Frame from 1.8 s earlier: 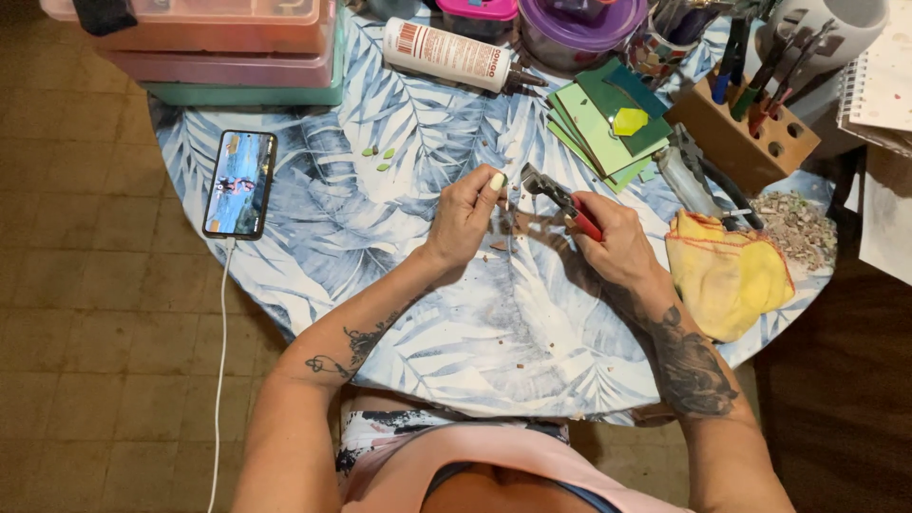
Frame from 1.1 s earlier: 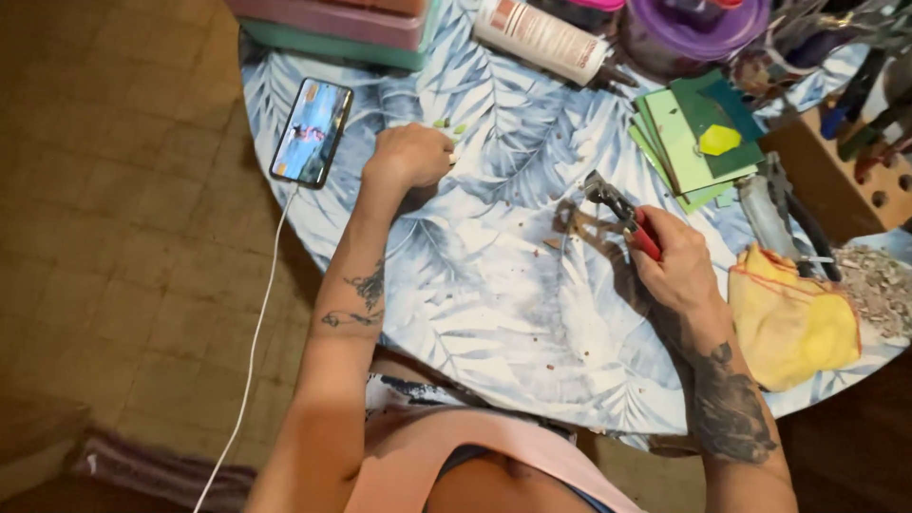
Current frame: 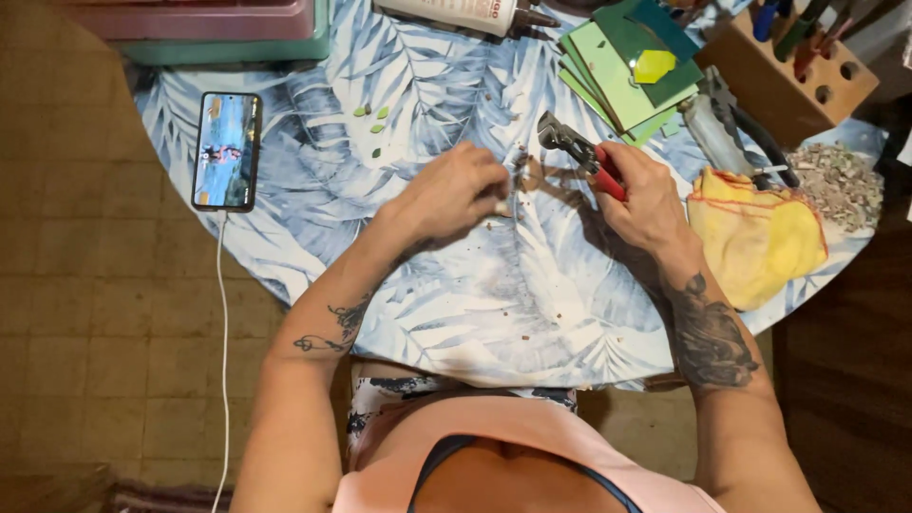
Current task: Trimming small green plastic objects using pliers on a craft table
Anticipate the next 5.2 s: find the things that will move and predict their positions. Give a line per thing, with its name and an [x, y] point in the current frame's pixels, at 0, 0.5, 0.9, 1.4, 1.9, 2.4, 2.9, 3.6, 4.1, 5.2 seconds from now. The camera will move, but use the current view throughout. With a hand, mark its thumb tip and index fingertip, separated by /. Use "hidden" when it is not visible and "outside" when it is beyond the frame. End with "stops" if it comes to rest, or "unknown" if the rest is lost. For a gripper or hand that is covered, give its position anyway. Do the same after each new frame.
red-handled nipper pliers: [581, 151] [585, 148] [581, 147] [581, 150] [556, 172] [558, 173] [556, 180] stops
small green piece with brown back: [506, 191] [513, 170] [504, 155] [505, 151] [510, 143] [515, 148] [511, 157] hidden hidden hidden
left hand: [495, 205]/[497, 196] [503, 172]/[502, 171] [499, 147]/[507, 145] [498, 141]/[506, 140] [505, 139]/[503, 126] [511, 146]/[508, 136] [507, 159]/[503, 170] [507, 158]/[506, 175] [518, 177]/[511, 187] [506, 159]/[498, 176]
right hand: [596, 186]/[596, 150] [598, 185]/[600, 150] [597, 185]/[598, 150] [598, 188]/[597, 149] [577, 206]/[576, 161] [580, 206]/[576, 167] [580, 210]/[573, 178] [583, 211]/[574, 174] [581, 197]/[586, 182] [576, 213]/[567, 172]

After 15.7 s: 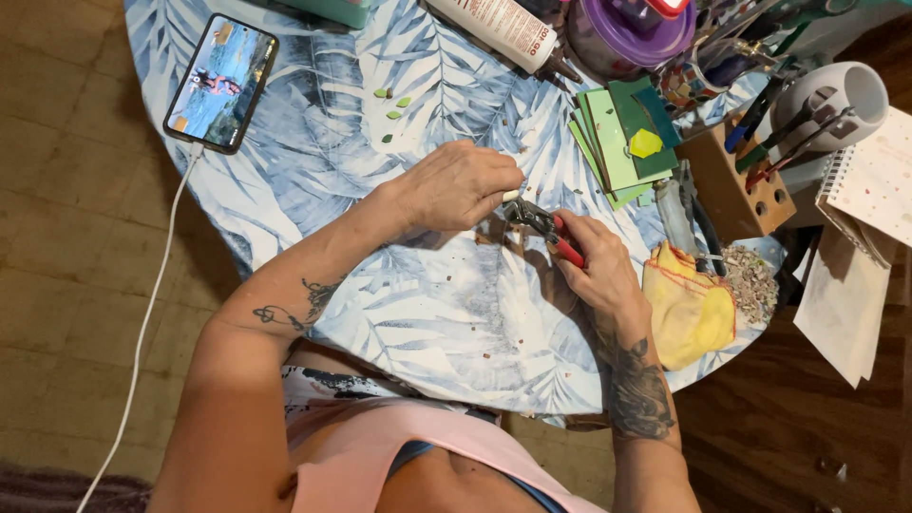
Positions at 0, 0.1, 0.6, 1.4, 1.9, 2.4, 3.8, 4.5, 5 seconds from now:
red-handled nipper pliers: [544, 225] [545, 225] [552, 222] [547, 225] [561, 213] [555, 219] stops
small green piece with brown back: hidden hidden [514, 185] [518, 198] [534, 178] [531, 189] hidden hidden hidden
left hand: [505, 194]/[510, 194] [504, 193]/[509, 193] [510, 172]/[517, 183] [515, 189]/[513, 194] [526, 179]/[525, 187] [524, 183]/[525, 190] [525, 191]/[529, 201] stops

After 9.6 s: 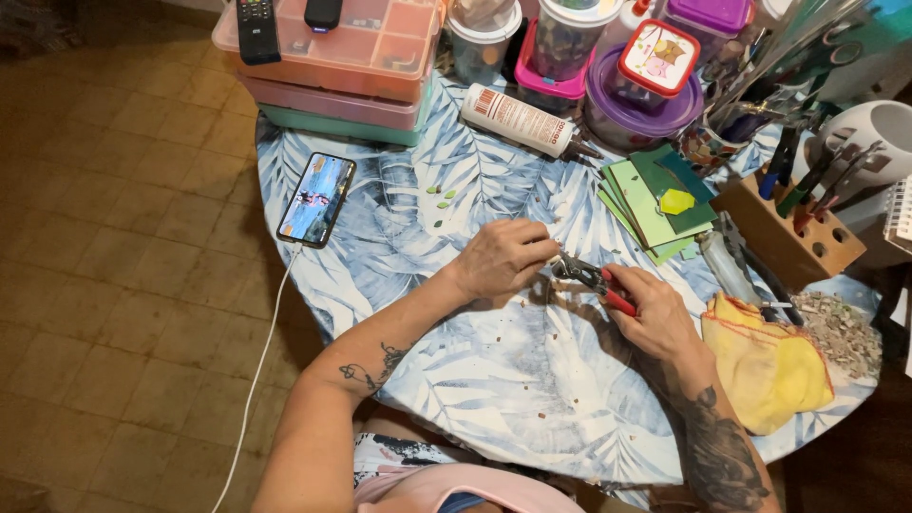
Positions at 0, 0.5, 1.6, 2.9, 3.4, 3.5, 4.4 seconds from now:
small green piece with brown back: [558, 254] [560, 247] hidden [520, 193] [506, 193] [508, 194] [480, 173]
left hand: [550, 259]/[550, 256] [554, 243]/[548, 254] [553, 249]/[551, 256] [515, 197]/[511, 182] [513, 198]/[514, 183] [514, 203]/[515, 182] [492, 188]/[493, 167]
right hand: [609, 308]/[605, 265] [605, 304]/[603, 263] [606, 306]/[601, 267] [608, 302]/[607, 264] [604, 293]/[608, 262] stops

